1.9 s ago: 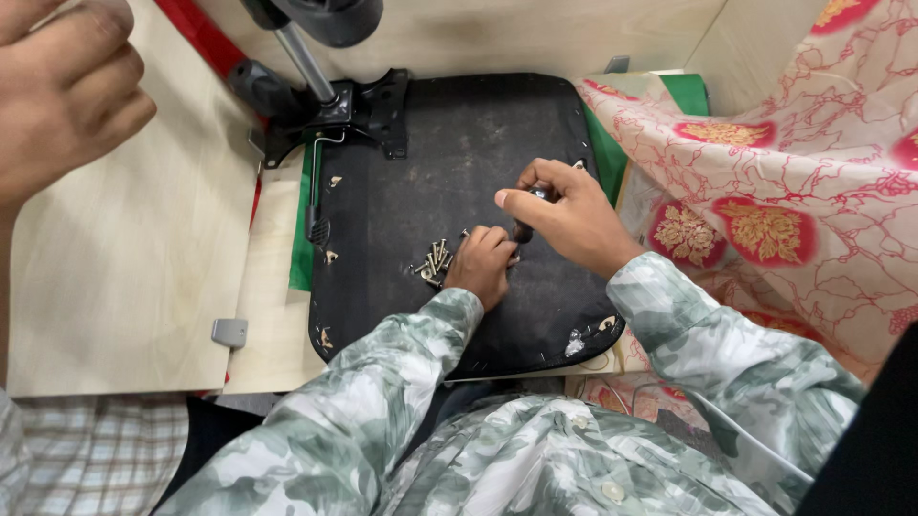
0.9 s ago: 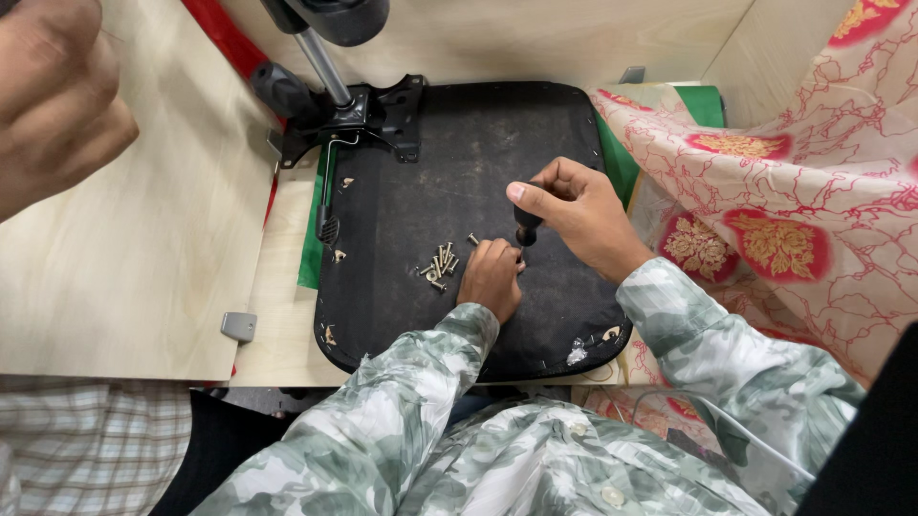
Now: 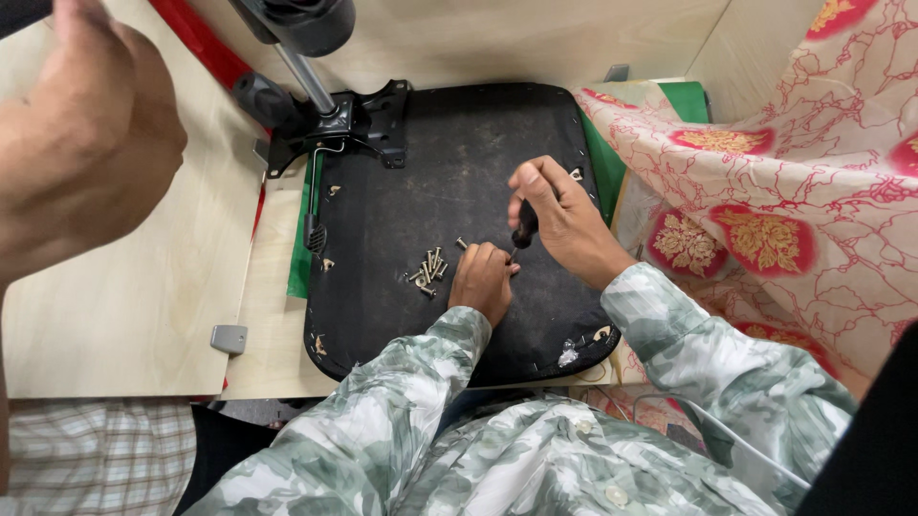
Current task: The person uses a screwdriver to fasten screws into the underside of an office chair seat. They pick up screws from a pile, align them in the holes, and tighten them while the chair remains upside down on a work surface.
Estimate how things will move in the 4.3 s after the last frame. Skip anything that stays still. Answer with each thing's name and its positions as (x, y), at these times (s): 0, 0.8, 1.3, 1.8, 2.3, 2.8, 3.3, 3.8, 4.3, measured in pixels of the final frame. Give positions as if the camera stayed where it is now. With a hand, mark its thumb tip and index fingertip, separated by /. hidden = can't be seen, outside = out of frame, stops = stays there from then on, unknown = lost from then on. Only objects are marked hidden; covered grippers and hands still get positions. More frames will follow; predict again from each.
black-handled screwdriver: (524, 232) (506, 231) (508, 224) (497, 230) (490, 232) (501, 235) (493, 235) (503, 240) (504, 232)
left hand: (516, 263)/(508, 265) (516, 268)/(502, 266) (512, 266)/(505, 268) (508, 271)/(503, 265) (504, 268)/(506, 263) (508, 273)/(510, 247) (513, 268)/(507, 229) (511, 274)/(506, 242) (505, 273)/(508, 246)
right hand: (525, 173)/(514, 190) (501, 186)/(510, 200) (506, 161)/(501, 192) (493, 184)/(507, 198) (463, 197)/(482, 199) (487, 213)/(515, 182) (474, 212)/(487, 170) (493, 216)/(500, 175) (489, 184)/(499, 175)

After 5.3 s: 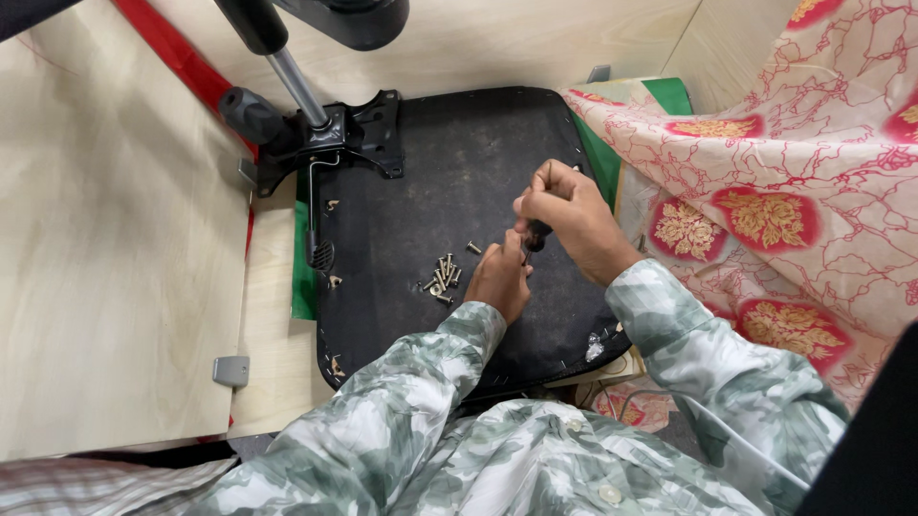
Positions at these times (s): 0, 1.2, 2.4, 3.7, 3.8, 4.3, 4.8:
black-handled screwdriver: (535, 236) (531, 235) (548, 217) (550, 239) (547, 240) (560, 220) (560, 227)
right hand: (528, 191)/(534, 195) (525, 186)/(521, 198) (573, 153)/(542, 174) (537, 198)/(535, 214) (529, 199)/(530, 211) (557, 162)/(540, 182) (551, 174)/(535, 181)

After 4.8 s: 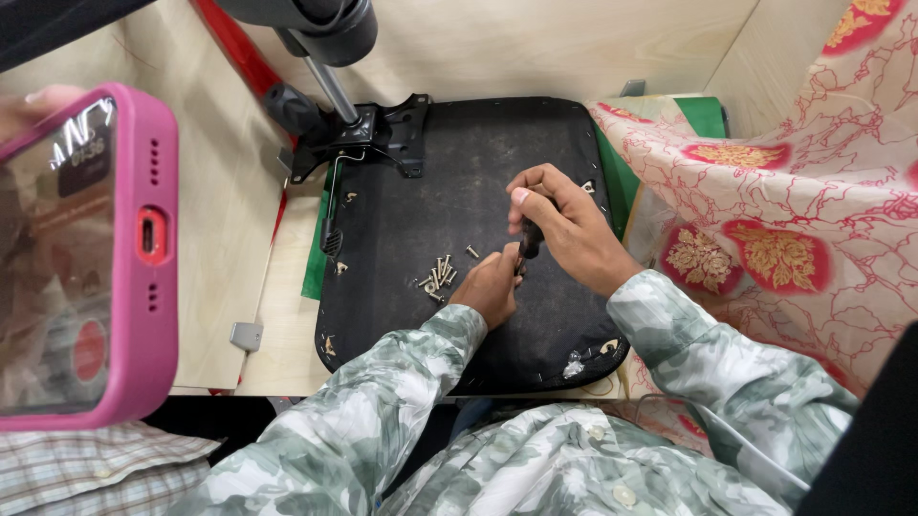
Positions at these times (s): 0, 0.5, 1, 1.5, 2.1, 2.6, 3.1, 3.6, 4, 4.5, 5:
black-handled screwdriver: (529, 242) (527, 237) (521, 241) (529, 244) (537, 242) (525, 246) (514, 235) (531, 239) (530, 231) (492, 246) (499, 235)
silver screw: hidden hidden hidden hidden (514, 279) (514, 278) (512, 278) (509, 277) (508, 274) (499, 272) (494, 269)
left hand: (520, 276)/(516, 262) (524, 275)/(520, 256) (518, 276)/(518, 259) (517, 280)/(520, 264) (463, 285)/(454, 277) (467, 288)/(463, 287) (469, 288)/(463, 288) (468, 288)/(462, 288) (468, 288)/(462, 288) (465, 293)/(461, 268) (463, 292)/(464, 265)
right hand: (522, 191)/(510, 195) (535, 183)/(517, 195) (524, 189)/(505, 195) (526, 204)/(524, 210) (549, 189)/(534, 196) (512, 203)/(513, 213) (514, 173)/(500, 198) (531, 187)/(524, 200) (548, 161)/(528, 186) (467, 210)/(483, 219) (487, 177)/(491, 208)

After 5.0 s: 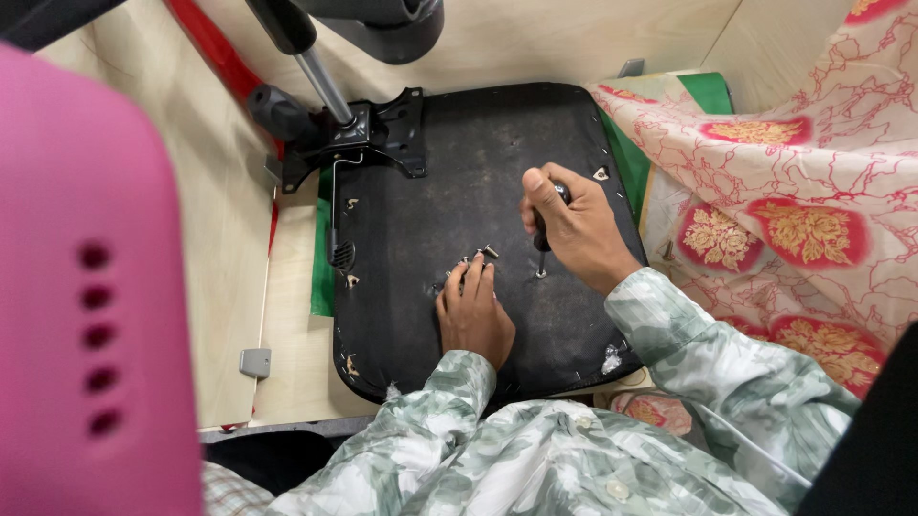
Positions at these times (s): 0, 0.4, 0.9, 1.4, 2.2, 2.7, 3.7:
left hand: (490, 296)/(488, 267) (497, 302)/(497, 270) (494, 303)/(496, 274) (494, 302)/(496, 273) (495, 309)/(504, 284) (495, 305)/(504, 284) (495, 296)/(503, 275)
right hand: (528, 176)/(530, 209) (528, 193)/(515, 211) (552, 190)/(541, 197) (572, 166)/(542, 188) (555, 171)/(546, 198) (560, 165)/(535, 180) (555, 180)/(545, 211)

